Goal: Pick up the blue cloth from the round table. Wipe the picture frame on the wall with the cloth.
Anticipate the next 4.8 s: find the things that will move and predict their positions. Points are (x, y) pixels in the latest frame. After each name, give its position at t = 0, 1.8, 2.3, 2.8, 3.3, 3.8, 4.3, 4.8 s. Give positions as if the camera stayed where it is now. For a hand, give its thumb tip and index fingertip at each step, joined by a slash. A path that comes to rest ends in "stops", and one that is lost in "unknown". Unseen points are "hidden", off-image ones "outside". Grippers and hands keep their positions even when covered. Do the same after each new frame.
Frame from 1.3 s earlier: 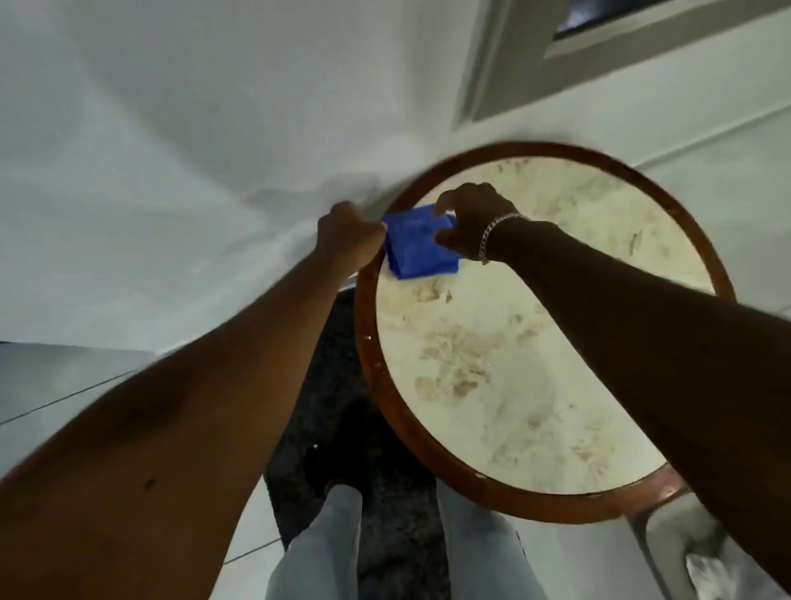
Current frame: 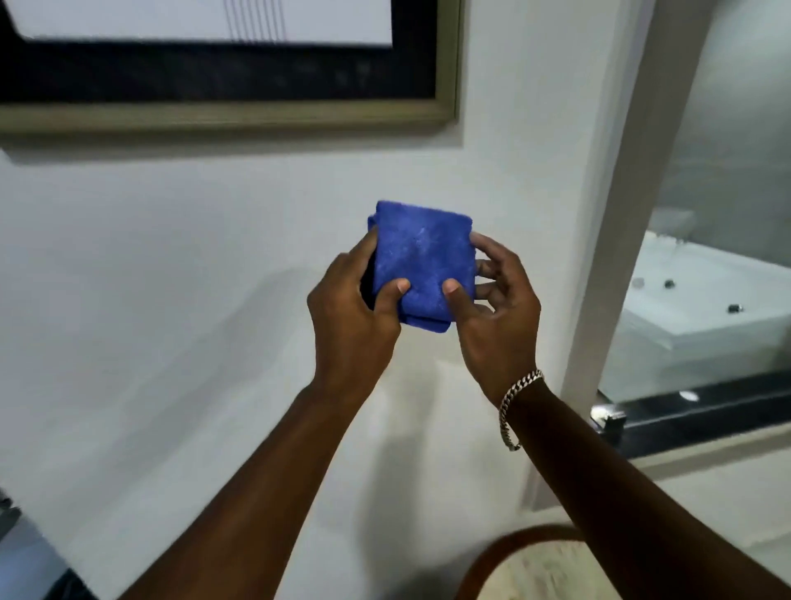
blue cloth: (423, 264) (292, 87) (275, 82) (230, 102) (149, 94) (130, 85) (110, 111) (82, 105)
left hand: (399, 271)/(375, 222) outside outside outside outside outside outside outside
right hand: (450, 274)/(474, 234) (260, 98)/(307, 66) (256, 87)/(284, 62) (204, 113)/(239, 79) (113, 99)/(154, 71) (89, 90)/(129, 63) (72, 115)/(113, 94) (72, 112)/(105, 89)

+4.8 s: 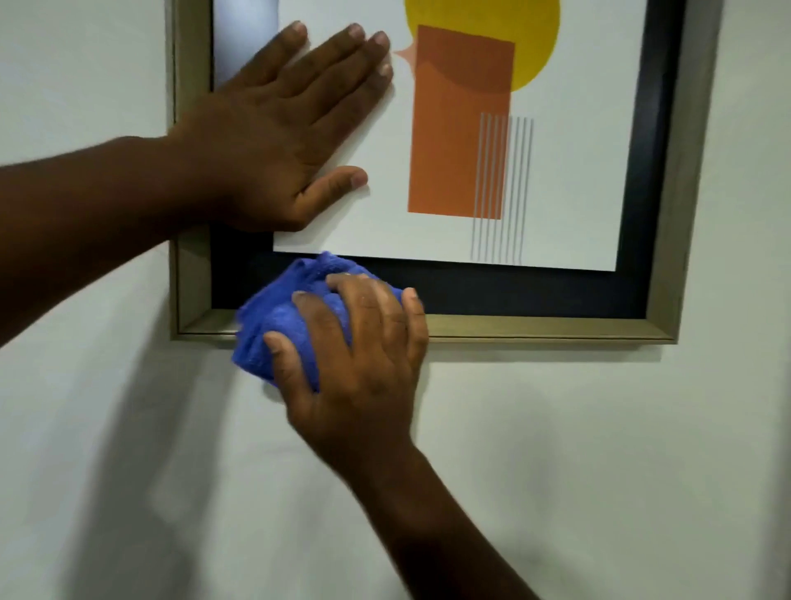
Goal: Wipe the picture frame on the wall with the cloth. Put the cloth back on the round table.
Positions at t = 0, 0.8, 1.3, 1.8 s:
blue cloth: (311, 317) (578, 363) outside outside
left hand: (362, 169)/(379, 63) (543, 389)/(532, 363) outside outside
right hand: (307, 328)/(331, 298) (592, 378)/(635, 309) outside outside

